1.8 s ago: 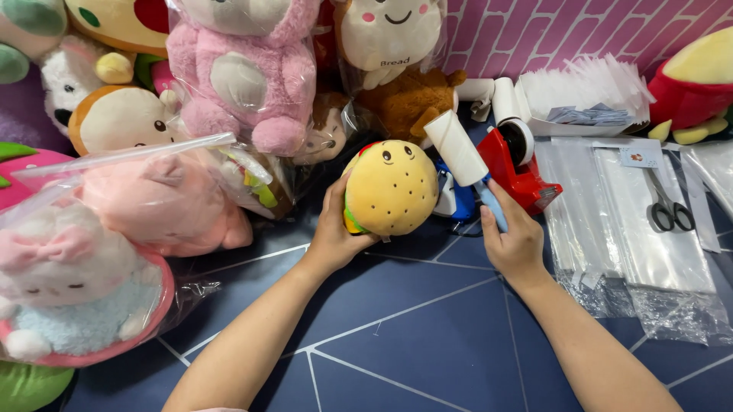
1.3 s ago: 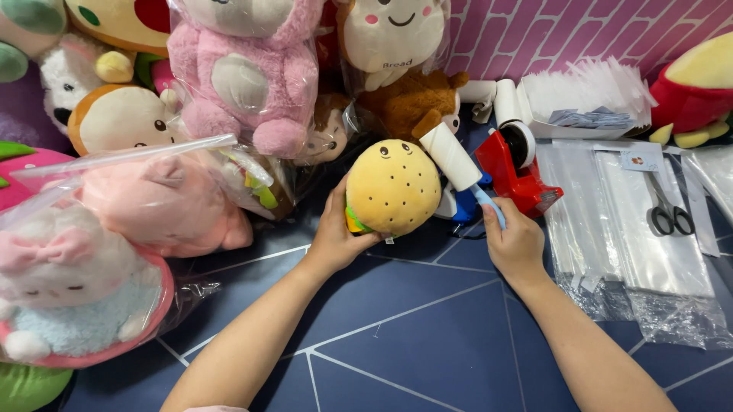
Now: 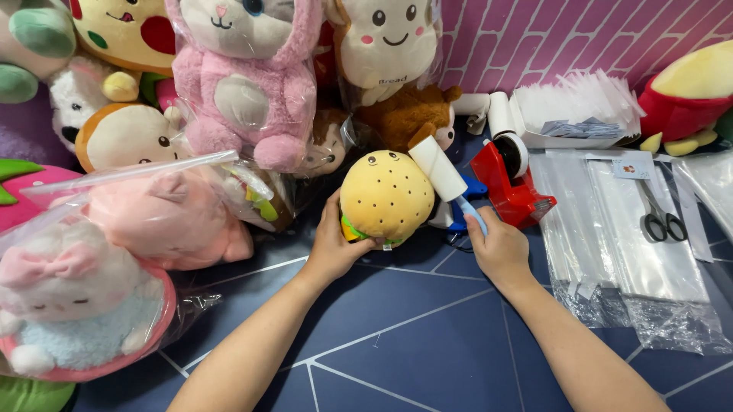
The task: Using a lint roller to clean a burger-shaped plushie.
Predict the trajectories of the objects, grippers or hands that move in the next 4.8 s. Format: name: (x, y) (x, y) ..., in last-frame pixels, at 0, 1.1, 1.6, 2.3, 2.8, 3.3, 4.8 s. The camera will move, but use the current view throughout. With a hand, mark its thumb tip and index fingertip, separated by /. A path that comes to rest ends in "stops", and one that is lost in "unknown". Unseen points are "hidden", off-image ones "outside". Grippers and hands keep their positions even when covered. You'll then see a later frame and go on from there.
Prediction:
burger-shaped plushie: (386, 198) (378, 200) (372, 208) (378, 196) (375, 197) (373, 204) (371, 196)
white lint roller with blue handle: (446, 180) (436, 206) (426, 227) (453, 187) (444, 181) (420, 203) (414, 208)
left hand: (387, 239)/(349, 183) (373, 220)/(336, 183) (352, 211)/(328, 182) (381, 237)/(334, 179) (369, 232)/(318, 187) (382, 244)/(332, 183) (386, 238)/(337, 196)
right hand: (468, 214)/(475, 227) (459, 231)/(463, 231) (452, 243)/(452, 238) (478, 220)/(476, 226) (471, 212)/(476, 210) (456, 242)/(447, 225) (456, 244)/(446, 224)

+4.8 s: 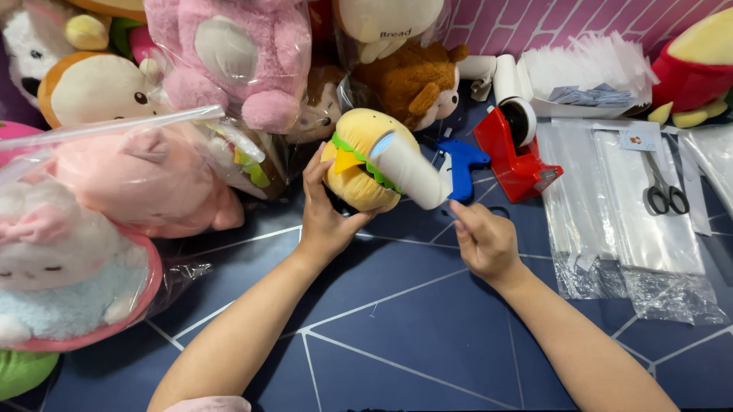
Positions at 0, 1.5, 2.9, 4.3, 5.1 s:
burger-shaped plushie: (369, 161) (370, 144) (378, 171) (378, 170) (373, 167)
white lint roller with blue handle: (415, 176) (439, 180) (418, 181) (422, 160) (415, 190)
left hand: (383, 208)/(332, 161) (368, 198)/(348, 153) (386, 218)/(333, 142) (383, 217)/(339, 150) (373, 208)/(346, 154)
right hand: (457, 215)/(448, 194) (471, 210)/(465, 195) (446, 221)/(445, 203) (455, 206)/(442, 185) (450, 229)/(443, 209)

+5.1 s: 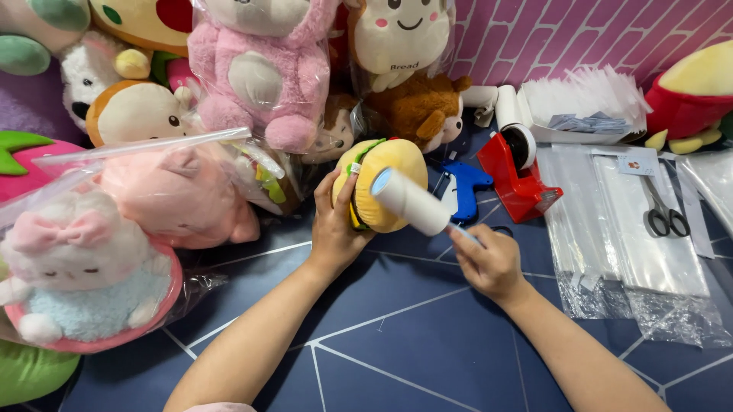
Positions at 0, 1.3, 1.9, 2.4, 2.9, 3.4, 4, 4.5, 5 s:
white lint roller with blue handle: (420, 207) (417, 195) (408, 212) (458, 166) (439, 169) (405, 202) (424, 195) (456, 170) (448, 170)
left hand: (380, 224)/(356, 173) (368, 218)/(363, 175) (364, 214)/(366, 173) (366, 221)/(360, 179) (383, 226)/(359, 179) (389, 228)/(351, 180) (392, 231)/(348, 168) (395, 227)/(353, 175) (394, 223)/(357, 181)
right hand: (453, 245)/(446, 225) (457, 231)/(442, 211) (451, 238)/(442, 220) (480, 207)/(476, 184) (466, 213)/(459, 191) (442, 236)/(434, 214) (460, 233)/(454, 212) (476, 211)/(480, 192) (468, 209)/(475, 199)

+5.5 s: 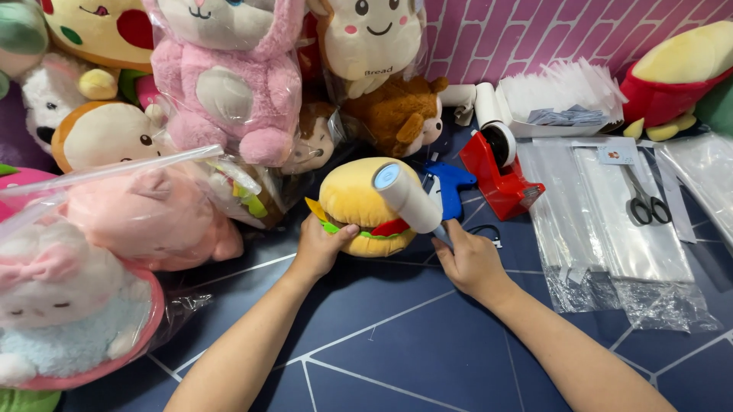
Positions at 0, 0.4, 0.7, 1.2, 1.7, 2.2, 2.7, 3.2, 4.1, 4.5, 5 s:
burger-shaped plushie: (368, 206) (366, 215) (360, 208) (364, 200) (362, 196) (359, 194) (355, 194) (358, 197) (373, 204) (375, 206) (367, 202)
white lint roller with blue handle: (413, 204) (442, 179) (428, 190) (391, 227) (418, 192) (404, 212) (405, 211) (402, 210) (444, 176) (433, 182) (410, 224)
left hand: (365, 231)/(344, 209) (353, 246)/(347, 218) (347, 237)/(342, 211) (370, 232)/(331, 190) (375, 236)/(326, 175) (366, 232)/(322, 186) (371, 232)/(332, 192) (374, 237)/(345, 198) (377, 244)/(363, 208) (374, 249)/(364, 214) (375, 242)/(344, 210)
right hand: (434, 241)/(441, 228) (453, 224)/(459, 220) (441, 235)/(449, 228) (420, 254)/(430, 249) (435, 228)/(447, 235) (429, 242)/(439, 241) (429, 236)/(438, 239) (426, 238)/(438, 244) (461, 213)/(463, 202) (458, 214)/(457, 208) (436, 241)/(435, 246)

